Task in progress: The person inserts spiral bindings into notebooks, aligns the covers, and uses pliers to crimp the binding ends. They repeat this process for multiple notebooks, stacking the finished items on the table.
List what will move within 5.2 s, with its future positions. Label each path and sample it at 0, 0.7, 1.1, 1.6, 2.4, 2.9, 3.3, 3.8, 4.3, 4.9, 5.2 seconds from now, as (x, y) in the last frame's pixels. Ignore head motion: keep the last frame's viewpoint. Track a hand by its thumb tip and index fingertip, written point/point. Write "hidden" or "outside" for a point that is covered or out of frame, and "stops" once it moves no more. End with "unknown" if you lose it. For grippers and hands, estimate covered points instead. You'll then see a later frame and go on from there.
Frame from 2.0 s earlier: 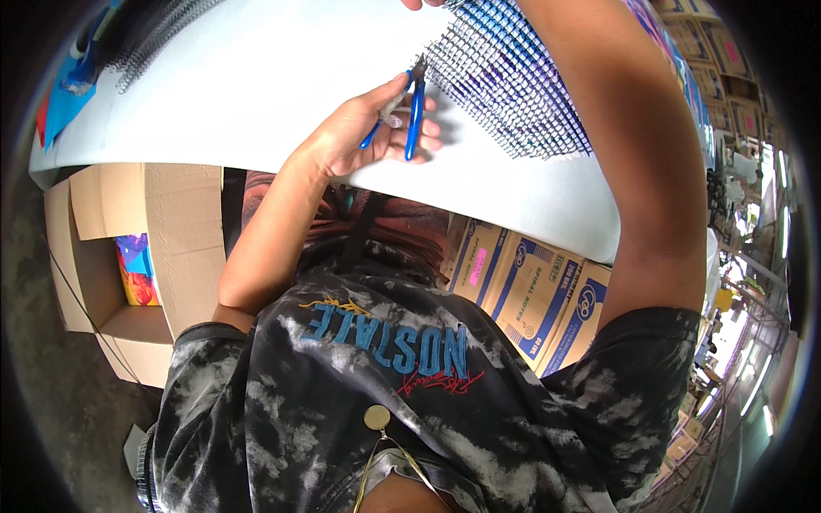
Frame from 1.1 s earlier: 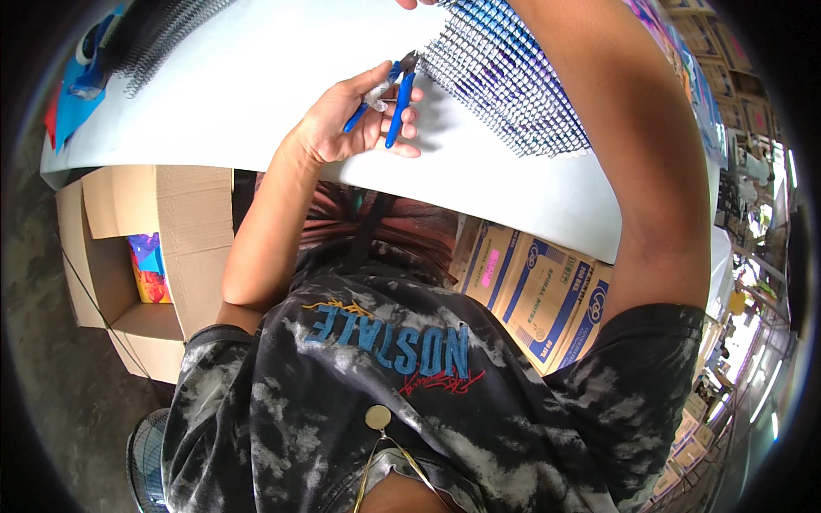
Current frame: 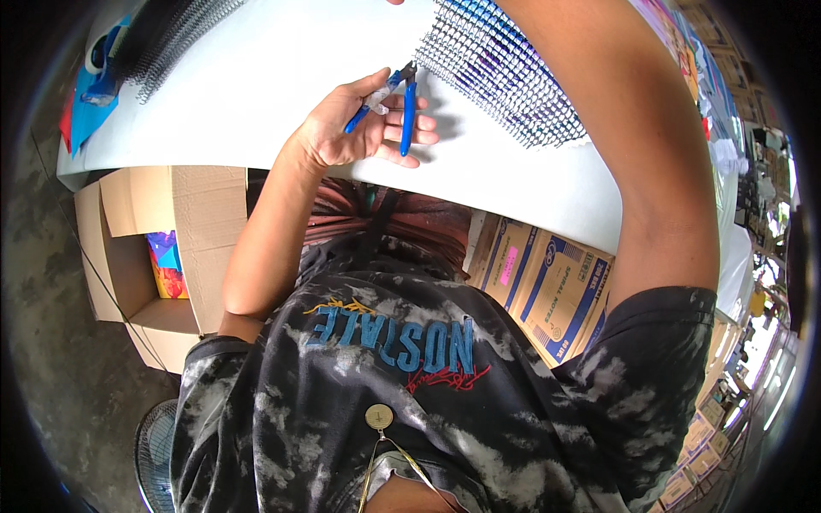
blue-handled cutting pliers: (395, 101) (401, 97) (390, 89) (441, 67) (444, 55) (452, 47) (452, 37) (462, 33) (456, 27) (461, 26) (469, 26)
left hand: (386, 68)/(426, 105) (381, 70)/(432, 93) (422, 79)/(395, 102) (425, 32)/(479, 71) (431, 27)/(479, 67) (430, 14)/(486, 55) (437, 6)/(493, 49) outside/(496, 44) outside/(490, 38) outside/(500, 36) outside/(505, 37)

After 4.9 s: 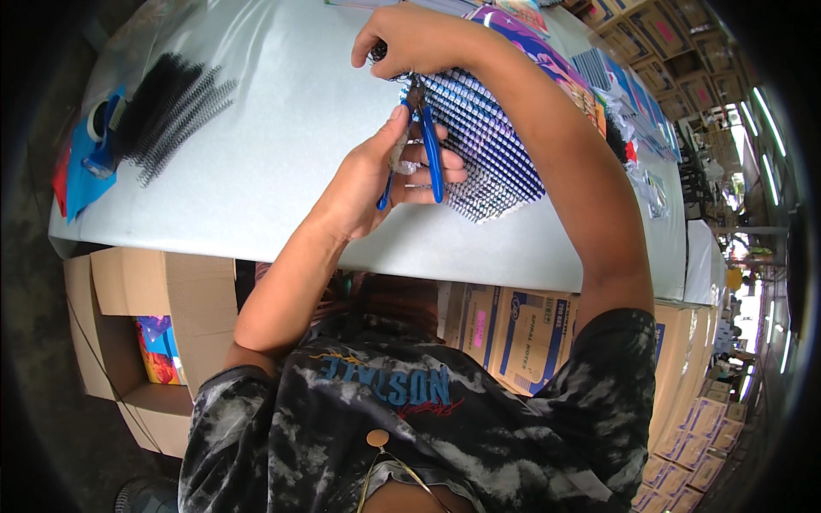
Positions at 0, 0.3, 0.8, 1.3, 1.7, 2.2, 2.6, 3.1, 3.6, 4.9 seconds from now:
blue-handled cutting pliers: (416, 136) (422, 136) (425, 125) (432, 115) (355, 172) (340, 204) (430, 131) (429, 118) (415, 132) (395, 143)
bunch of black spiral offcuts: (378, 53) (378, 49) (383, 47) (382, 34) (677, 111) hidden hidden hidden hidden hidden
left hand: (397, 106)/(444, 137) (401, 103)/(448, 138) (401, 88)/(456, 120) (410, 78)/(462, 114) (336, 147)/(375, 168) (326, 185)/(356, 200) (397, 95)/(468, 129) (422, 89)/(439, 115) (389, 86)/(466, 127) (385, 109)/(419, 132)
right hand: (384, 71)/(363, 59) (382, 68)/(360, 54) (367, 57)/(352, 43) (362, 36)/(352, 27) (679, 66)/(674, 54) (644, 126)/(643, 125) (504, 75)/(501, 57) (491, 74)/(490, 67) (481, 84)/(489, 66) (471, 112)/(482, 55)

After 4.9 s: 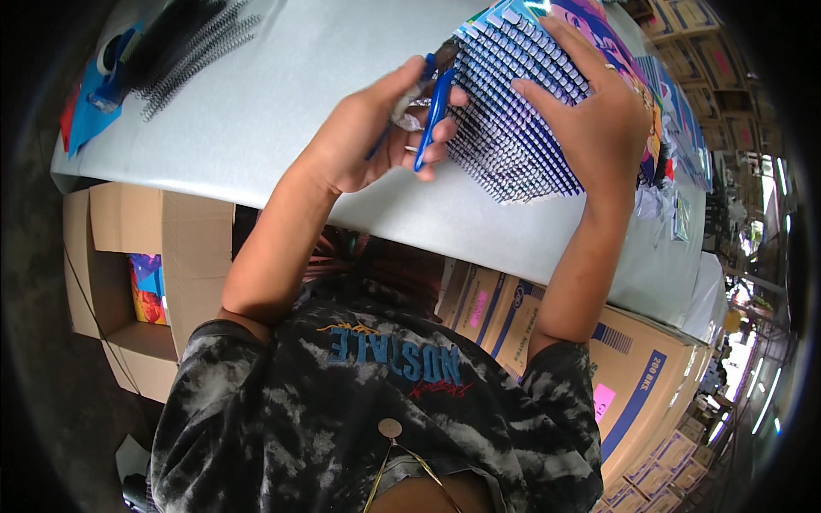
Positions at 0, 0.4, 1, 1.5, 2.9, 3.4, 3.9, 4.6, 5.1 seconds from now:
blue-handled cutting pliers: (426, 100) (429, 85) (413, 110) (419, 88) (414, 138) (369, 146) (392, 85) (380, 107) (381, 39)
stack of Glam Girl spiral notebooks: (534, 90) (534, 90) (534, 90) (534, 90) (534, 90) (534, 90) (504, 66) (522, 100) (521, 104)
left hand: (421, 60)/(455, 92) (431, 81)/(433, 93) (406, 65)/(456, 104) (436, 96)/(408, 91) (409, 107)/(442, 133) (376, 127)/(399, 138) (408, 77)/(417, 82) (391, 79)/(403, 98) (385, 30)/(399, 49)
right hand: (519, 83)/(544, 23) (528, 99)/(554, 30) (519, 98)/(551, 25) (506, 103)/(543, 22) (497, 110)/(537, 14) (709, 167)/(673, 121) (549, 124)/(521, 113) (581, 156)/(566, 134) (568, 230)/(574, 208)

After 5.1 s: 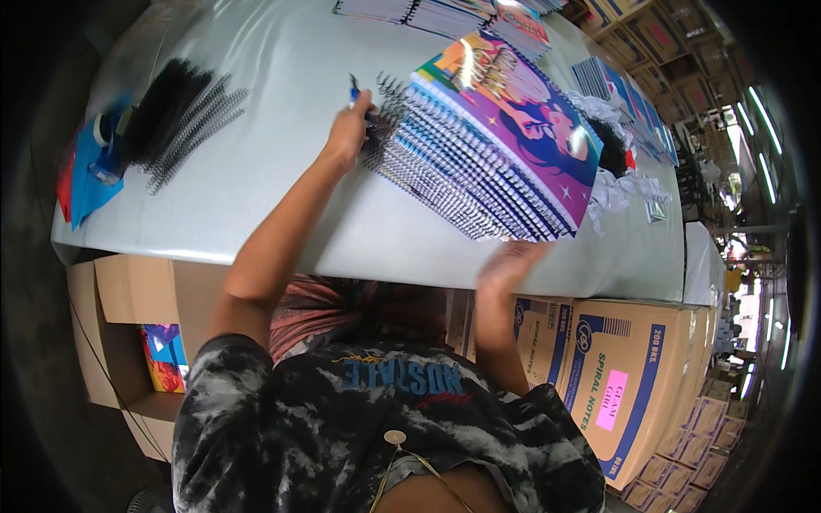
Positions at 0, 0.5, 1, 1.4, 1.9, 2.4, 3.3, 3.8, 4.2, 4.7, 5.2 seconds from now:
blue-handled cutting pliers: (358, 103) (400, 193) (407, 187) (403, 186) (399, 183) (401, 186) (402, 178) (405, 190) (408, 170) stops
bunch of black spiral offcuts: hidden hidden (419, 117) (414, 114) (417, 103) (411, 99) (410, 99) (413, 102) (415, 104) (408, 103) (406, 94)
left hand: (362, 95)/(375, 110) (380, 173)/(432, 188) (391, 165)/(435, 185) (389, 166)/(431, 188) (391, 160)/(426, 187) (387, 158)/(426, 189) (388, 147)/(427, 183) (392, 159)/(434, 193) (391, 142)/(435, 174) stops
right hand: (547, 243)/(550, 223) (377, 125)/(386, 101) (407, 135)/(412, 121) (411, 127)/(412, 121) (409, 124)/(409, 117) (402, 119)/(405, 109) (408, 114)/(406, 101) (412, 114)/(403, 110) (404, 108)/(403, 109) (403, 99)/(405, 95) (398, 92)/(403, 91)

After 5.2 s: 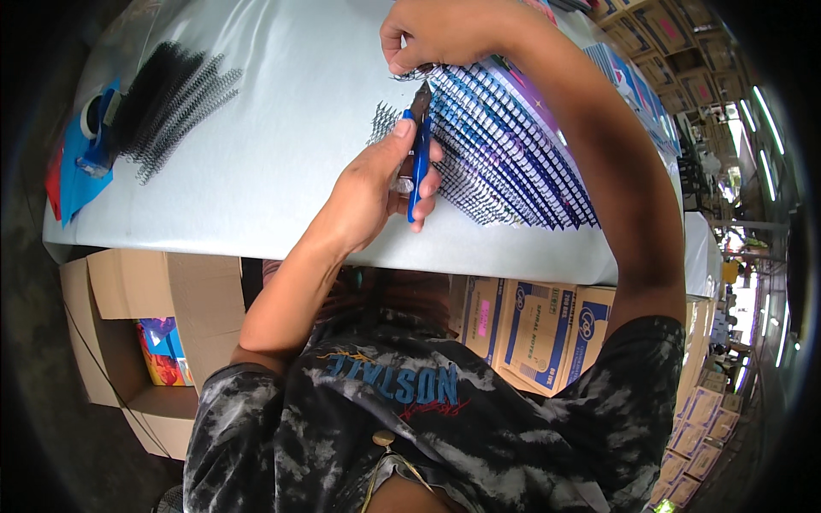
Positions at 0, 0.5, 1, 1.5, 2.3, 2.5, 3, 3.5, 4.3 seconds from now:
blue-handled cutting pliers: (416, 146) (422, 145) (438, 136) (378, 170) (424, 156) (428, 131) (413, 146) (404, 148) (404, 151)
left hand: (403, 118)/(447, 154) (404, 110)/(452, 156) (419, 99)/(469, 144) (353, 133)/(413, 168) (394, 115)/(458, 153) (403, 92)/(471, 135) (393, 101)/(462, 154) (383, 106)/(449, 157) (392, 111)/(445, 152)
right hand: (404, 68)/(409, 68) (397, 66)/(399, 62) (369, 57)/(394, 54) outside (494, 88)/(485, 54) (483, 90)/(470, 58) (479, 105)/(467, 54) (480, 115)/(470, 49) (490, 118)/(482, 44)

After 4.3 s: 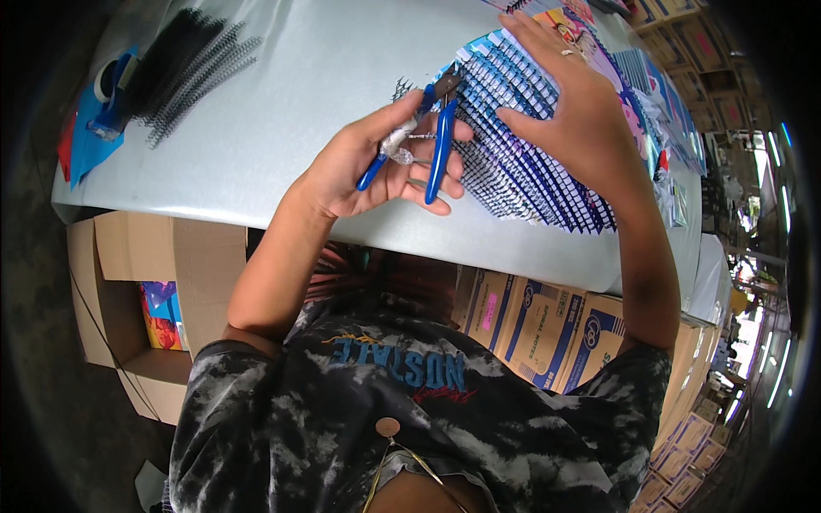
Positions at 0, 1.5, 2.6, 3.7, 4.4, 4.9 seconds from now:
blue-handled cutting pliers: (422, 130) (410, 145) (400, 148) (417, 138) (412, 174) (412, 169)
left hand: (412, 86)/(466, 136) (405, 110)/(441, 149) (387, 107)/(445, 147) (418, 135)/(430, 150) (397, 149)/(437, 170) (400, 140)/(436, 167)
right hand: (517, 104)/(515, 26) (503, 127)/(513, 25) (489, 120)/(488, 26) (476, 117)/(469, 28) (416, 123)/(418, 105) (410, 105)/(409, 99)

